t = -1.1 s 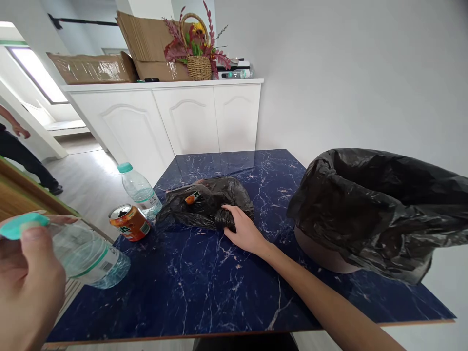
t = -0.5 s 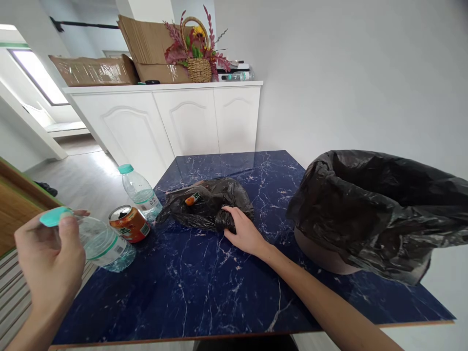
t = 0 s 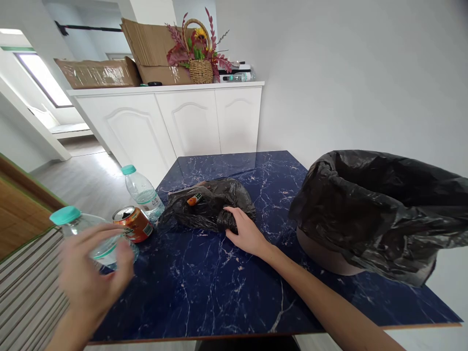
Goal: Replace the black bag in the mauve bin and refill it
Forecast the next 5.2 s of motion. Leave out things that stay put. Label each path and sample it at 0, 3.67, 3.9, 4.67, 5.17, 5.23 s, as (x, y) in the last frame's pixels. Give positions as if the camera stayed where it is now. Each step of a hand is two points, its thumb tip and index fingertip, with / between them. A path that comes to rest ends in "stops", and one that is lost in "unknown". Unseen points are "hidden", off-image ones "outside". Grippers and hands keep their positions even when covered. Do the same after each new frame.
crumpled black plastic bag: (210, 205) (237, 268) (231, 267) (220, 269) (220, 274) (219, 274)
left hand: (147, 238)/(146, 225) (204, 248)/(215, 232) (210, 294)/(220, 251) (159, 291)/(186, 264) (207, 288)/(210, 249) (202, 284)/(205, 247)

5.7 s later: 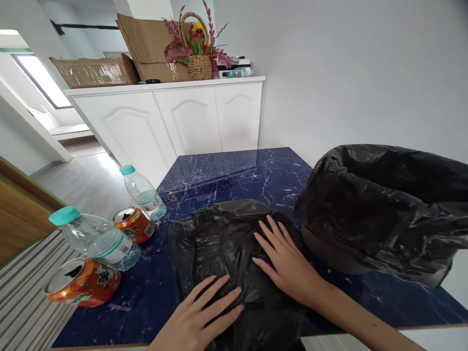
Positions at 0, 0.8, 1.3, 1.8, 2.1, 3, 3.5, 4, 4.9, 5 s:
crumpled black plastic bag: (233, 265) (231, 267) (238, 264) (231, 263) (223, 264) (219, 283) (241, 273) (258, 266) (264, 263) (264, 262)
left hand: (209, 340)/(246, 310) (177, 259)/(195, 217) (231, 263)/(237, 234) (203, 266)/(214, 241) (172, 310)/(189, 287) unknown
right hand: (254, 259)/(252, 232) (275, 252)/(272, 241) (246, 265)/(246, 238) (258, 260)/(250, 235) (258, 261)/(251, 235) outside/(207, 283) unknown

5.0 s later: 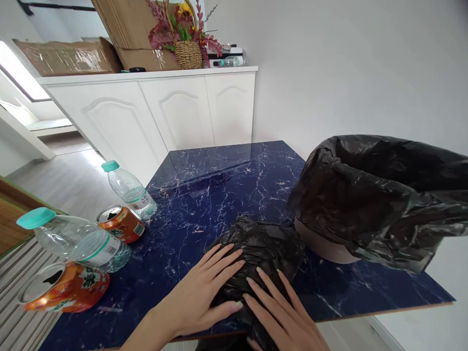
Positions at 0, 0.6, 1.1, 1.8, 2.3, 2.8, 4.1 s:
crumpled black plastic bag: (257, 258) (257, 268) (257, 252) (259, 251) (265, 257) (262, 215) (277, 182)
left hand: (238, 308)/(250, 264) (234, 259)/(235, 243) (267, 286)/(274, 251) (256, 272)/(264, 239) (243, 309)/(261, 296) (259, 244)/(259, 221) (294, 203)/(300, 187)
right hand: (253, 331)/(241, 294) (272, 296)/(266, 262) (257, 280)/(250, 249) (262, 278)/(254, 246) (326, 263)/(312, 259) (326, 264)/(314, 259) (313, 259)/(303, 258)

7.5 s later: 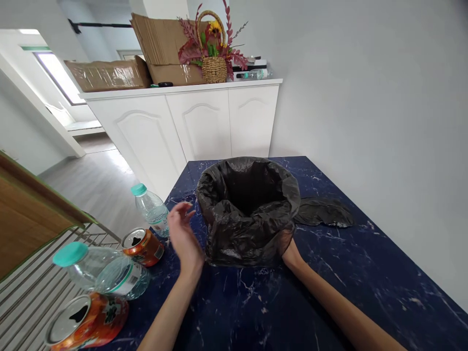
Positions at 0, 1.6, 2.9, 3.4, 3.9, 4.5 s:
clear plastic bottle with teal cap: (106, 271) (106, 271) hidden hidden (244, 214) (244, 214)
clear plastic bottle with teal cap: (154, 212) (234, 169) hidden hidden (222, 207) (222, 207)

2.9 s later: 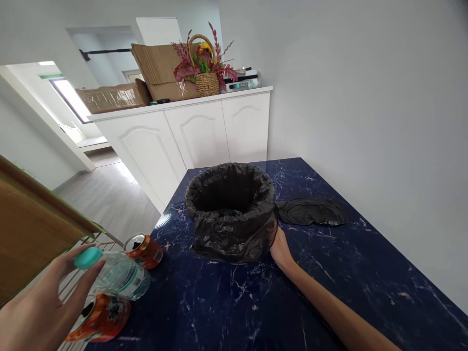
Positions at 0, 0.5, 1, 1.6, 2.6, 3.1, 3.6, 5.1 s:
orange soda can: (145, 252) (145, 252) (145, 252) (149, 250) (247, 205) stops
orange soda can: (101, 318) (101, 318) (101, 318) (101, 318) hidden hidden (111, 226) (224, 201)
right hand: (266, 221)/(259, 210) (266, 220)/(259, 210) (265, 221)/(255, 217) (266, 223)/(255, 219) (264, 222)/(256, 212) (263, 224)/(256, 217) (264, 224)/(255, 218) (264, 231)/(258, 223)

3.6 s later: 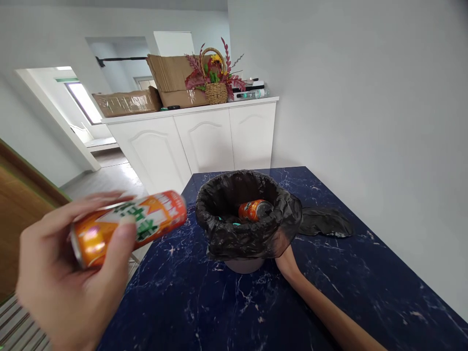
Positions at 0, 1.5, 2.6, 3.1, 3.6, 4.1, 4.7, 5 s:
orange soda can: (130, 227) (235, 206) stops
black bin liner: (245, 214) (245, 214) (245, 214) (245, 214) (245, 214) (246, 216) (243, 217) (240, 206)
left hand: (133, 223)/(98, 194) (192, 239)/(187, 228) (191, 240)/(188, 228) (191, 240)/(188, 229) (191, 239)/(188, 229) (197, 234)/(201, 233) (188, 202)/(177, 208) (181, 184)/(171, 194)
right hand: (271, 231)/(261, 225) (271, 239)/(264, 230) (269, 236)/(264, 225) (269, 237)/(262, 227) (269, 236)/(265, 223) (289, 221)/(277, 217) (293, 175)/(286, 185) (288, 146)/(287, 157)

